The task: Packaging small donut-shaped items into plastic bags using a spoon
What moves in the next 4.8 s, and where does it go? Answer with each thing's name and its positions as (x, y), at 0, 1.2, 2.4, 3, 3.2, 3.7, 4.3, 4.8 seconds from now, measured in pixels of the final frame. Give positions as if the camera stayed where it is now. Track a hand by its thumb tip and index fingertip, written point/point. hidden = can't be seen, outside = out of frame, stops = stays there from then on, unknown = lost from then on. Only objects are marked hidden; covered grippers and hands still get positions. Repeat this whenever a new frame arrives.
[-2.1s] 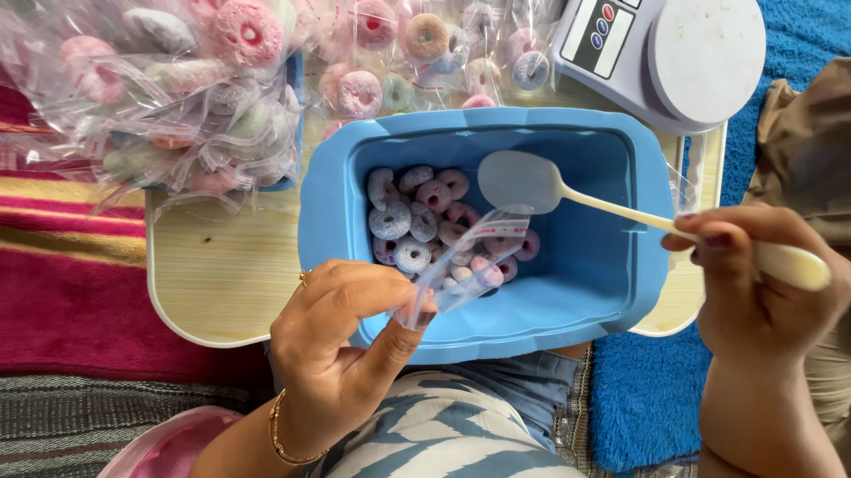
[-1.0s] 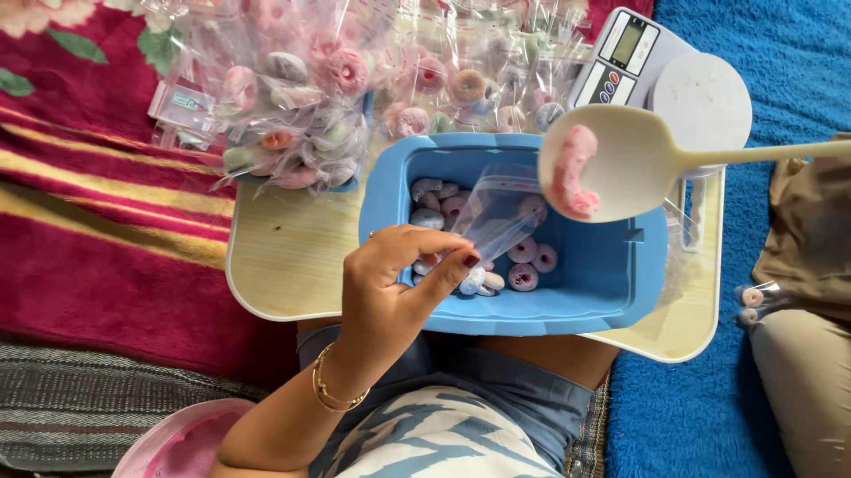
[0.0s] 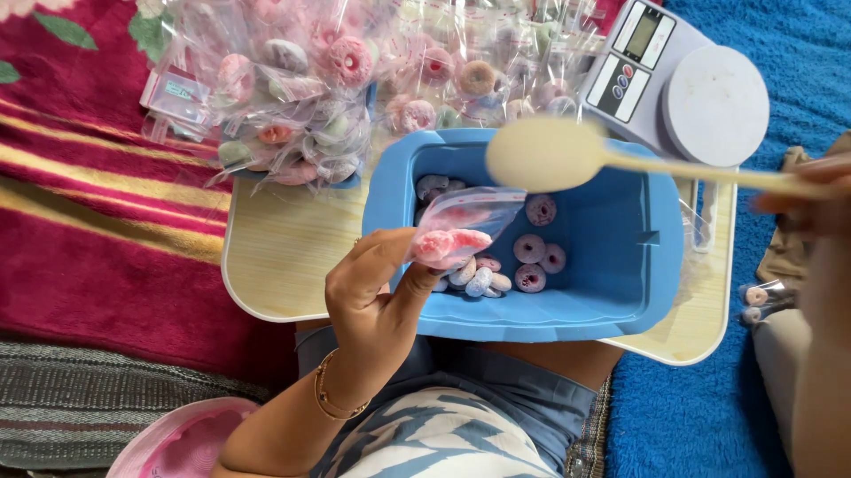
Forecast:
cream plastic spoon: (625, 162) (519, 213) (513, 318) (552, 262) (546, 258) (551, 252) (588, 240) (721, 155)
small clear zip bag: (465, 223) (420, 239) (433, 258) (457, 239) (461, 224) (453, 221) (456, 223) (489, 219)
broken pink ring candy: (449, 246) (421, 249) (435, 266) (455, 249) (460, 241) (453, 239) (455, 243) (479, 249)
left hand: (442, 259)/(435, 240) (426, 265)/(413, 260) (436, 281)/(427, 258) (449, 269)/(443, 258) (453, 268)/(445, 251) (448, 266)/(437, 255) (449, 274)/(444, 263) (468, 280)/(464, 247)
right hand: (804, 193)/(761, 173) (575, 251)/(577, 241) (561, 392)/(567, 368) (628, 259)/(603, 267) (611, 261)/(591, 261) (618, 238)/(595, 244) (710, 207)/(671, 213) outside/(836, 189)

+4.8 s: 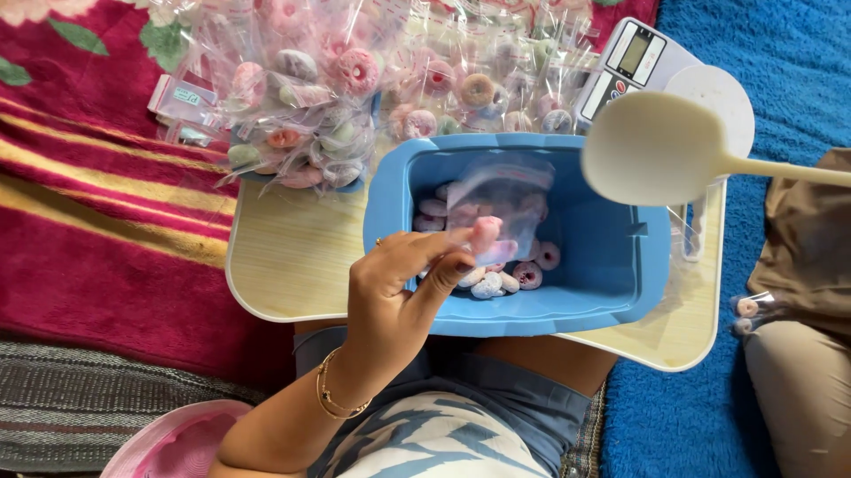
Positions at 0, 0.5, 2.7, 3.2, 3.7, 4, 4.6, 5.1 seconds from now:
cream plastic spoon: (718, 162) (588, 195) hidden (610, 227) stops
small clear zip bag: (499, 210) (486, 198) (521, 228) (562, 266) (618, 360) (620, 377) outside (778, 137)
broken pink ring candy: (488, 239) (489, 232) (502, 245) (529, 289) (589, 347) (670, 334) (810, 311) (732, 167)
left hand: (477, 268)/(474, 237) (473, 260)/(469, 247) (477, 267)/(479, 231) (491, 287)/(511, 250) (593, 410)/(596, 326) (584, 369)/(598, 345) (515, 309)/(514, 267) (440, 284)/(450, 277)
right hand: outside/(828, 198) (637, 209)/(641, 203) unknown

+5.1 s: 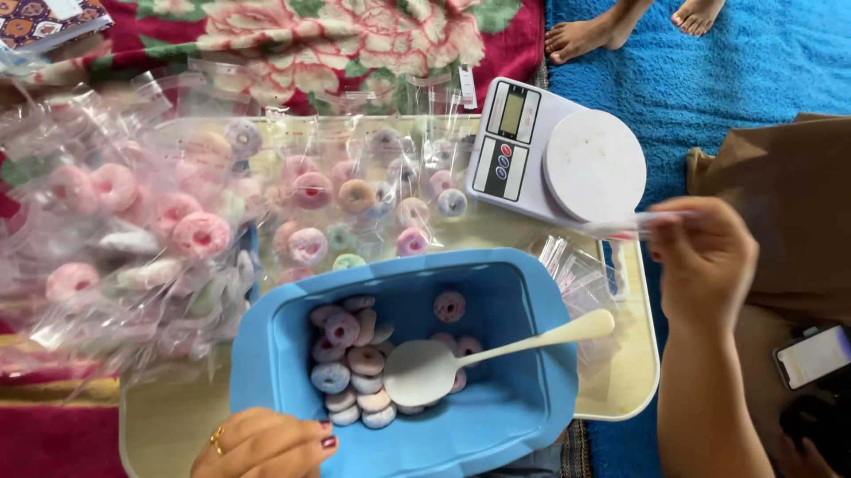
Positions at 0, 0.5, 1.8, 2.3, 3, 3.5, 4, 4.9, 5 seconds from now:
small clear zip bag: (638, 224) (497, 194) (468, 207) stops
small clear zip bag: hidden hidden hidden hidden (590, 325) (631, 373) (424, 448) (422, 426) (420, 420)
broken pink ring candy: (614, 231) (492, 200) hidden hidden hidden hidden hidden hidden hidden
left hand: (324, 460)/(332, 451) (320, 448)/(315, 438) outside outside outside outside/(394, 472) outside (391, 450)/(380, 419) (392, 448)/(381, 416)
right hand: (664, 223)/(662, 214) (506, 190)/(507, 181) (696, 320)/(705, 316) (584, 318)/(593, 303) (617, 307)/(628, 308) (628, 420)/(691, 374) outside/(509, 433) (428, 433)/(433, 421) (424, 438)/(425, 416)

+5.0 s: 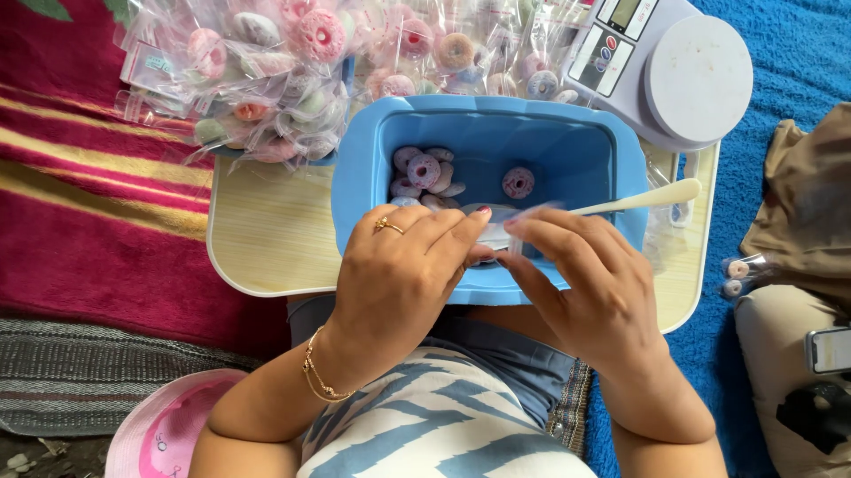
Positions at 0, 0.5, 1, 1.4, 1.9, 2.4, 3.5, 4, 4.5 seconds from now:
cream plastic spoon: (582, 211) (582, 211) (582, 211) (582, 211) (568, 210) (562, 242) (563, 216) (529, 235) (535, 169)
small clear zip bag: (512, 228) (533, 228) (534, 217) (506, 228) (454, 204) (442, 200) (455, 200) (454, 203) (461, 199)
left hand: (482, 246)/(484, 208) (474, 240)/(470, 218) (483, 244)/(478, 206) (466, 239)/(471, 223) (423, 230)/(417, 217) (422, 234)/(411, 221) (428, 237)/(421, 222) stops
right hand: (503, 258)/(518, 227) (526, 254)/(531, 231) (522, 251)/(519, 234) (505, 269)/(512, 246) (671, 182)/(707, 146) (573, 301)/(579, 278) (593, 247)/(603, 238) (539, 299)/(541, 271) (572, 170)/(586, 180)

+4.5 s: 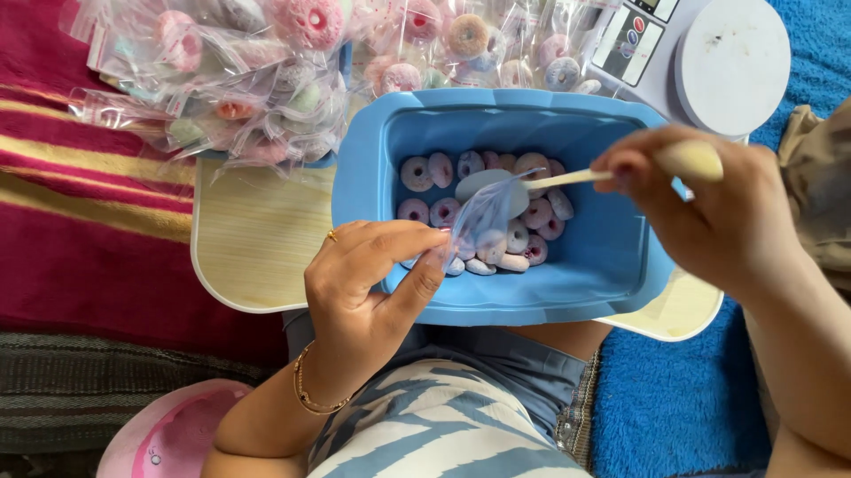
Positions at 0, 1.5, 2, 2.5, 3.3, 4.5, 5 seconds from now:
cream plastic spoon: (565, 179) (692, 114) (720, 109) (749, 104) (548, 196) stops
small clear zip bag: (485, 219) (544, 216) (543, 209) (464, 186) (574, 270) (769, 229) (787, 204)
pale purple ring candy: hidden (547, 149) (549, 230) (474, 215) (551, 292) (738, 237) (752, 213)
left hand: (448, 260)/(439, 242) (541, 312)/(536, 267) (515, 275)/(540, 193) (487, 284)/(475, 176) (591, 365)/(594, 279) (122, 303)/(130, 261) (137, 284)/(158, 260)
right hand: (608, 182)/(623, 193) outside unknown

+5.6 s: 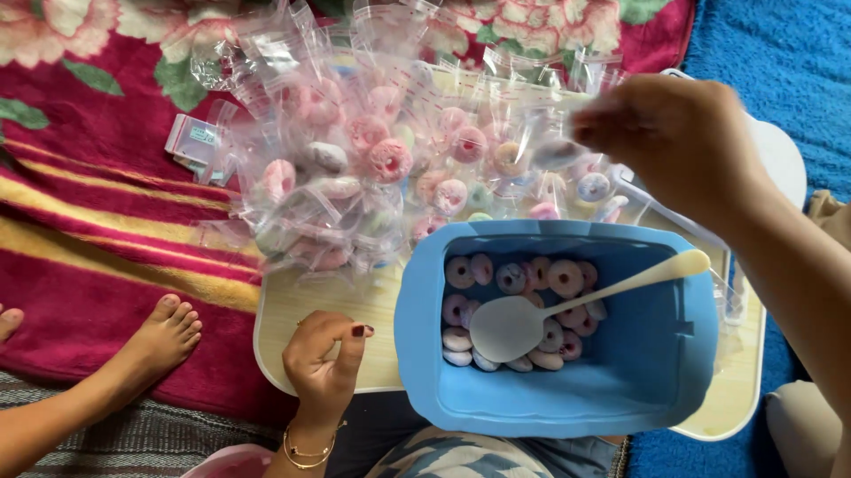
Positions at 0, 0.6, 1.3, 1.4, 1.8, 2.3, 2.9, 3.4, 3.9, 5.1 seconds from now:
small clear zip bag: (565, 139) (488, 147) stops
small clear zip bag: hidden hidden hidden hidden (698, 281) (701, 282) (749, 296) (616, 374) (596, 360) (606, 393)
pale purple ring candy: (556, 154) (486, 160) stops
left hand: (365, 330)/(368, 338) (368, 317)/(369, 325) (313, 338)/(329, 340) (309, 362)/(321, 361) (469, 378)/(461, 385) (502, 380)/(499, 388) (515, 387)/(510, 389) (611, 436)/(585, 369) (572, 385)/(552, 379) (573, 403)/(572, 389)
right hand: (586, 139)/(586, 123) (525, 116)/(510, 74) (761, 306)/(770, 287) (744, 310)/(752, 297) (699, 306)/(726, 283) (711, 319)/(741, 287) (775, 318)/(796, 303) (625, 382)/(671, 353) (616, 385)/(649, 350) (624, 389)/(646, 387)

